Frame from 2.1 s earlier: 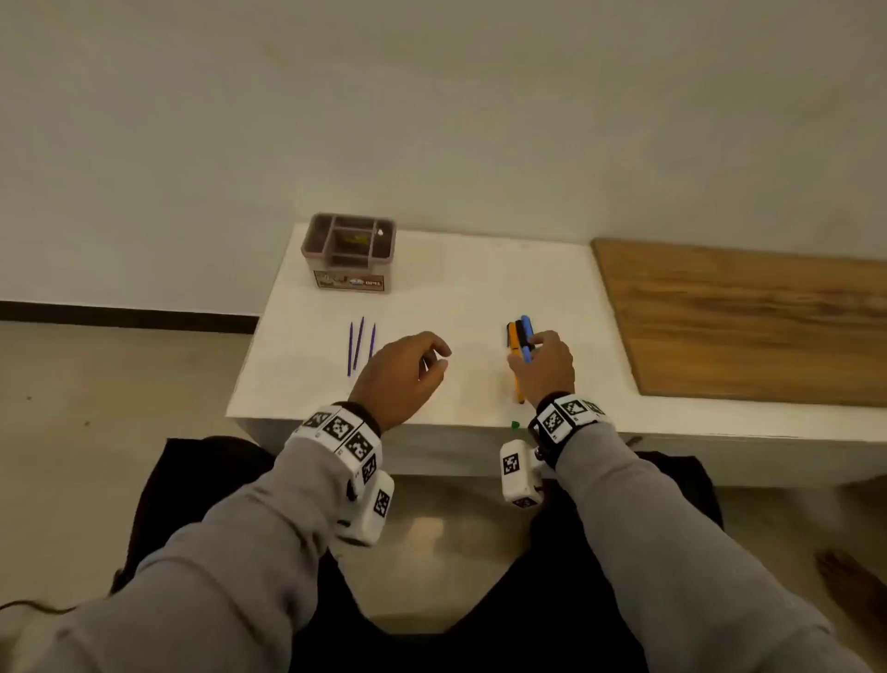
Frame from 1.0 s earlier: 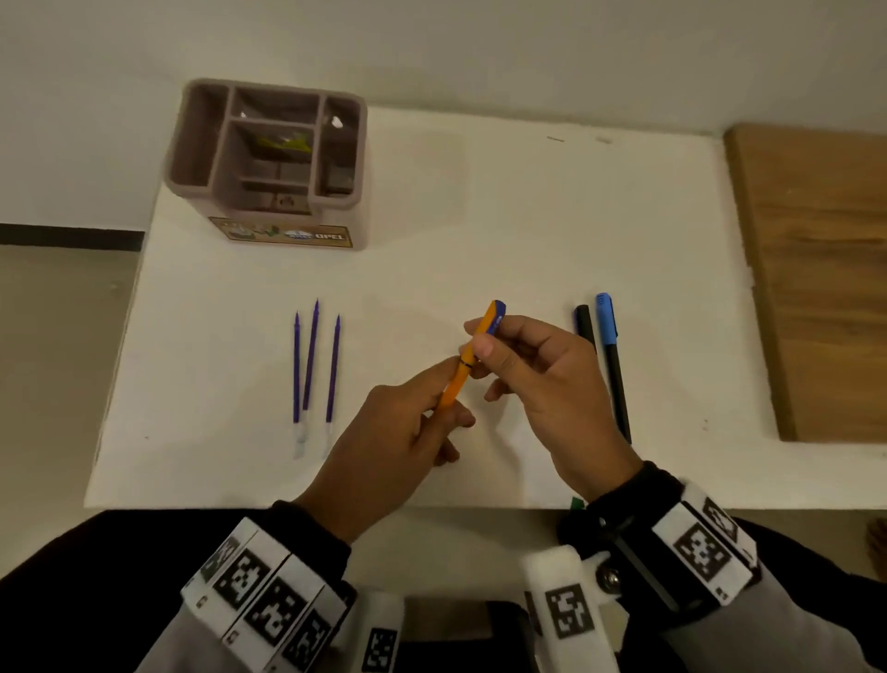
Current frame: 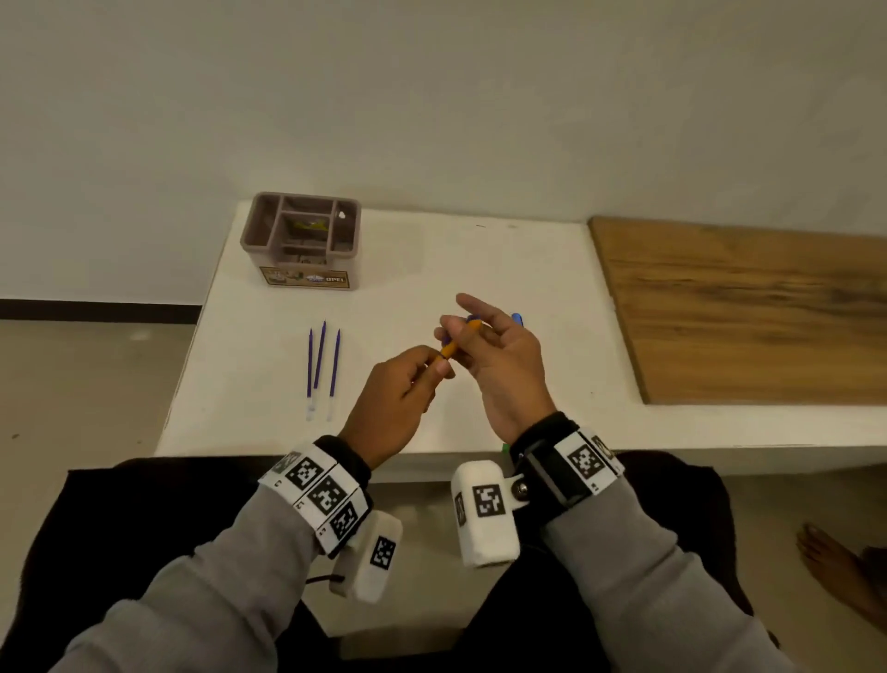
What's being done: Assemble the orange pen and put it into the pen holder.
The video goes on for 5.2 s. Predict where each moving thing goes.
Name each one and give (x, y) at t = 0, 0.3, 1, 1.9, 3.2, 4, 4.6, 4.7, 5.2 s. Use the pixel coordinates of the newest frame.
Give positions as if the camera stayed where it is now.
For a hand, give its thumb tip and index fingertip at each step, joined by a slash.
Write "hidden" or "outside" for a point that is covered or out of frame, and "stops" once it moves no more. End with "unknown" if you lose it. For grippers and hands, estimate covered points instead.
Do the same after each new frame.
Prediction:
orange pen barrel: (443, 355) (424, 363) (418, 357) (429, 346) (420, 349) hidden hidden hidden hidden
orange pen cap: (464, 334) (442, 344) (482, 349) hidden hidden hidden (485, 350) stops
black pen grip with blue tip: hidden hidden (432, 332) (438, 327) (430, 330) (430, 336) (485, 291) (500, 301) (473, 360)
left hand: (441, 359)/(449, 377) (427, 364)/(434, 381) (415, 357)/(429, 362) (426, 350)/(444, 366) (419, 347)/(428, 368) (420, 347)/(428, 359) (416, 347)/(427, 353) stops
right hand: (455, 324)/(458, 301) (443, 329)/(437, 324) (469, 342)/(488, 334) (451, 310)/(431, 313) (439, 320)/(426, 307) (435, 326)/(427, 317) (500, 288)/(496, 276) (511, 289)/(513, 281) (461, 355)/(474, 345)

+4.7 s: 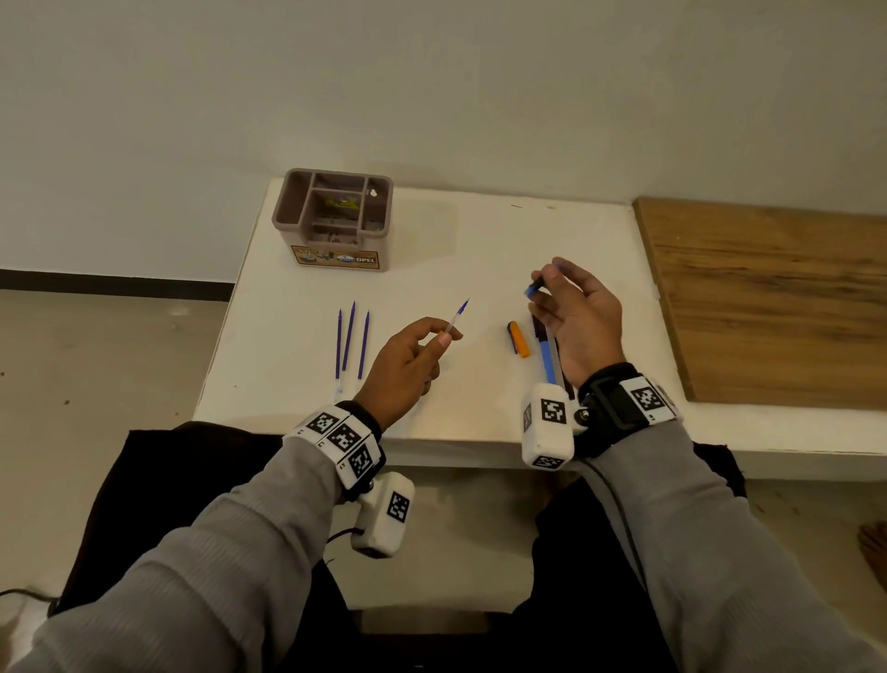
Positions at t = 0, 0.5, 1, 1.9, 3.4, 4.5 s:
orange pen barrel: hidden hidden hidden (431, 332) (360, 332) (425, 355)
black pen grip with blue tip: (536, 286) (504, 347) (504, 344) (504, 338) (504, 338) hidden
clear empty pen refill: (457, 315) (454, 316) (456, 316) (565, 240) (551, 263) (551, 263)
blue ink refill: (364, 347) (364, 347) (364, 347) (364, 347) (409, 349) (448, 311)
left hand: (445, 331)/(456, 338) (441, 332)/(452, 337) (445, 334)/(455, 338) (429, 330)/(444, 338) (363, 321)/(369, 320) (434, 346)/(445, 333)
right hand: (549, 274)/(551, 265) (492, 341)/(506, 332) (459, 317)/(454, 320) (555, 236)/(565, 247) (390, 343)/(421, 342) (454, 326)/(452, 313)

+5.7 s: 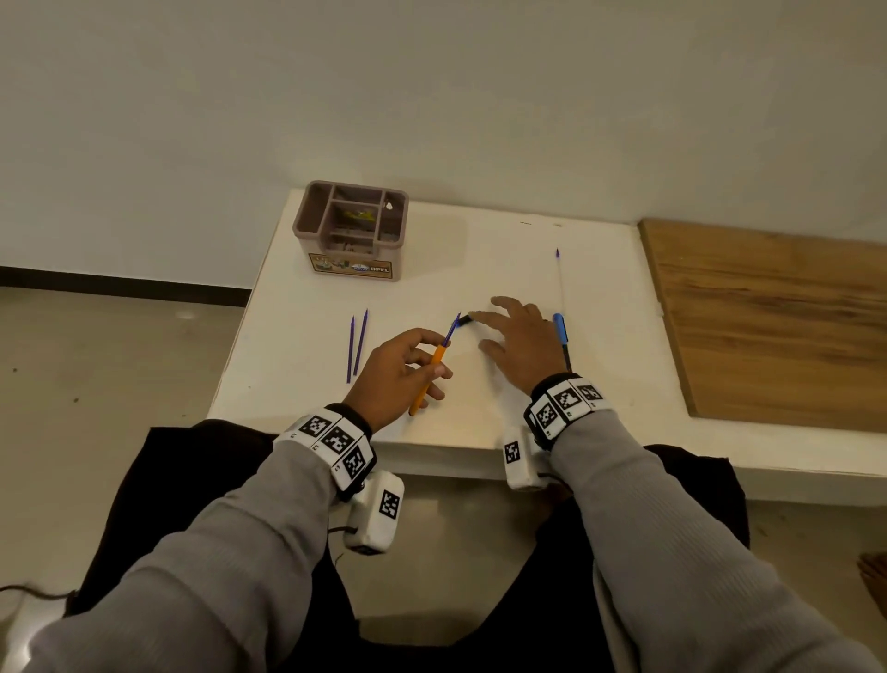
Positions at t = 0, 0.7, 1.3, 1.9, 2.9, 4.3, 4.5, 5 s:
black pen grip with blue tip: (466, 319) (457, 325) (486, 323) (483, 324) (454, 328) (463, 327) stops
left hand: (441, 363)/(449, 345) (448, 348)/(447, 364) (442, 344)/(445, 364) (444, 344)/(449, 362) (450, 340)/(461, 358) stops
right hand: (488, 338)/(475, 313) (463, 330)/(464, 314) (496, 319)/(482, 315) (492, 319)/(478, 318) (465, 314)/(451, 302) (462, 313)/(447, 320) (465, 318)/(459, 313) (468, 320)/(464, 315)

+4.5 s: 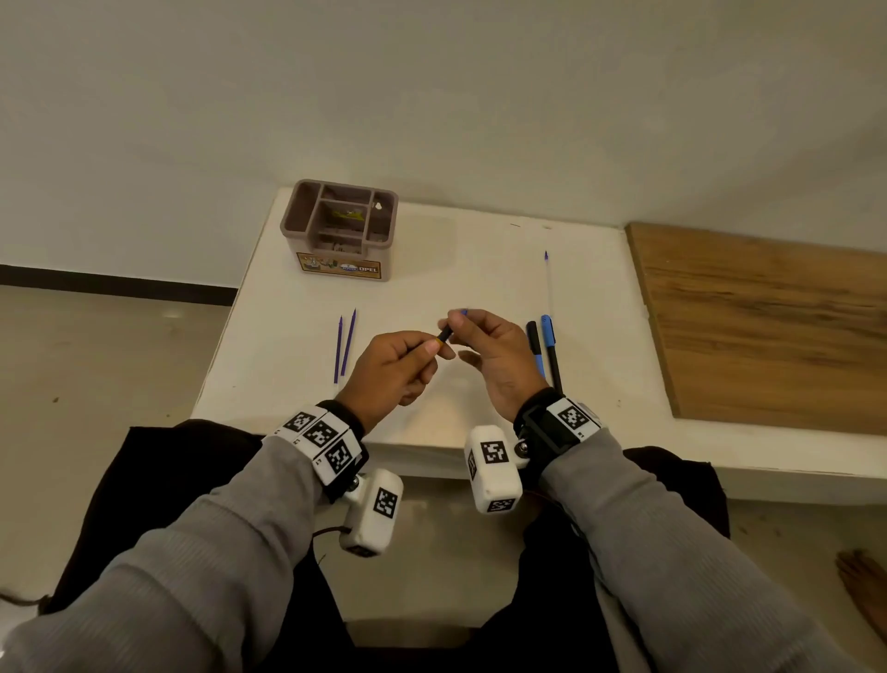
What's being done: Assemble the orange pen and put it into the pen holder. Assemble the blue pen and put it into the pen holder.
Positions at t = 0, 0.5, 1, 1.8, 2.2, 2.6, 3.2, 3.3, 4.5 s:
orange pen barrel: hidden hidden hidden hidden (431, 355) (419, 322) (288, 156) (287, 172) (308, 206)
orange pen cap: hidden hidden (511, 352) (481, 311) (454, 332) (436, 298) (309, 96) (300, 111) (314, 168)
left hand: (430, 341)/(448, 356) (433, 343)/(445, 356) (423, 344)/(436, 346) (427, 347)/(440, 348) (434, 350)/(445, 355) (411, 321)/(431, 327) (330, 283)/(350, 315) (336, 285)/(352, 315) (436, 359)/(445, 377)
right hand: (452, 319)/(446, 314) (455, 320)/(451, 315) (510, 336)/(509, 337) (486, 305)/(481, 305) (457, 329)/(455, 328) (431, 314)/(427, 309) (326, 125)/(324, 85) (320, 141)/(310, 100) (556, 352)/(556, 350)

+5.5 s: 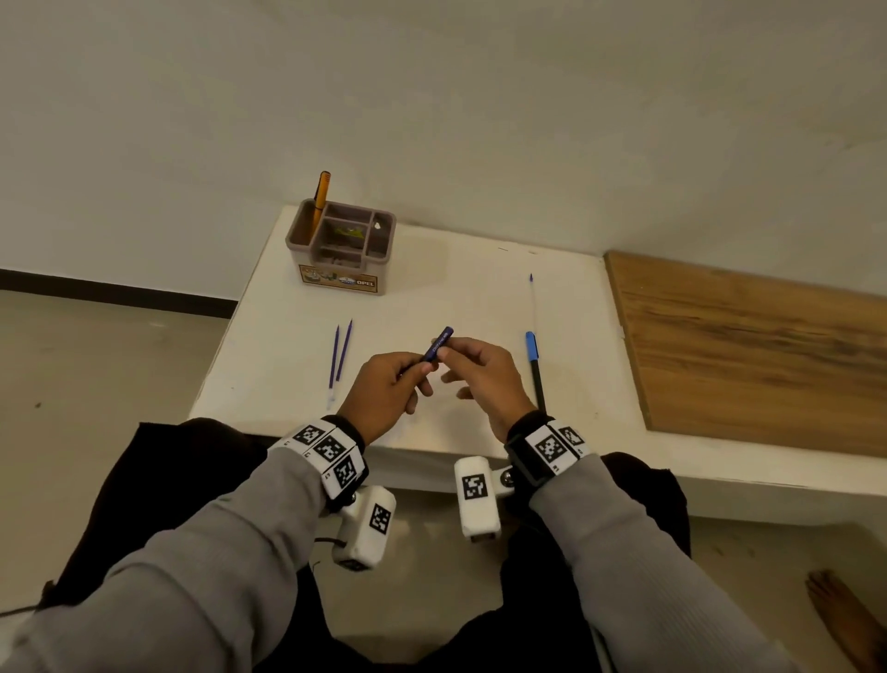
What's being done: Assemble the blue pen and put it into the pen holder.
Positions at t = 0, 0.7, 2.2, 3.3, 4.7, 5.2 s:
blue pen barrel: (420, 364) (422, 359) (435, 352) (440, 359) (432, 357) (434, 363)
black pen cap: (438, 343) (510, 326) hidden hidden hidden hidden
black pen grip with blue tip: hidden (434, 344) (445, 334) (455, 340) (492, 375) (491, 375)
right hand: (445, 348)/(438, 344) (505, 316)/(517, 316) (456, 329)/(444, 323) (467, 326)/(455, 315) (478, 357)/(494, 352) (466, 328)/(459, 329)

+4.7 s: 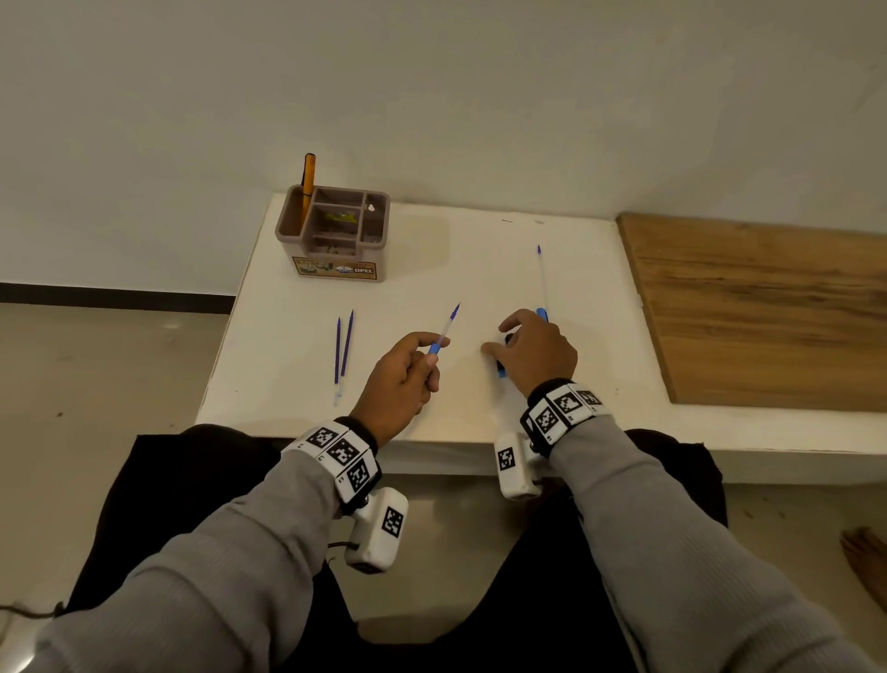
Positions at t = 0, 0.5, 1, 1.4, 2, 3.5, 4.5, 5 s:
blue pen barrel: (434, 350) (438, 356) (429, 349) (421, 342) (322, 308) (430, 352) stops
black pen grip with blue tip: (503, 358) (501, 358) (499, 358) (499, 358) (499, 358) (499, 358) (499, 358) (487, 324)
clear empty pen refill: (449, 322) (463, 325) (544, 259) (539, 265) stops
blue ink refill: (346, 343) (346, 343) (346, 343) (346, 343) hidden (490, 297) (438, 320) (444, 323)
left hand: (430, 353)/(446, 342) (434, 356)/(450, 348) (434, 353)/(446, 340) (418, 347)/(439, 340) (323, 317)/(340, 328) (424, 357)/(441, 367) (416, 354)/(434, 359) (420, 357)/(440, 358)
right hand: (487, 339)/(503, 333) (471, 311)/(465, 313) (539, 250)/(546, 257) (524, 266)/(537, 267) (346, 315)/(366, 326) (527, 271)/(520, 273) (492, 321)/(493, 320) (480, 332)/(482, 327)

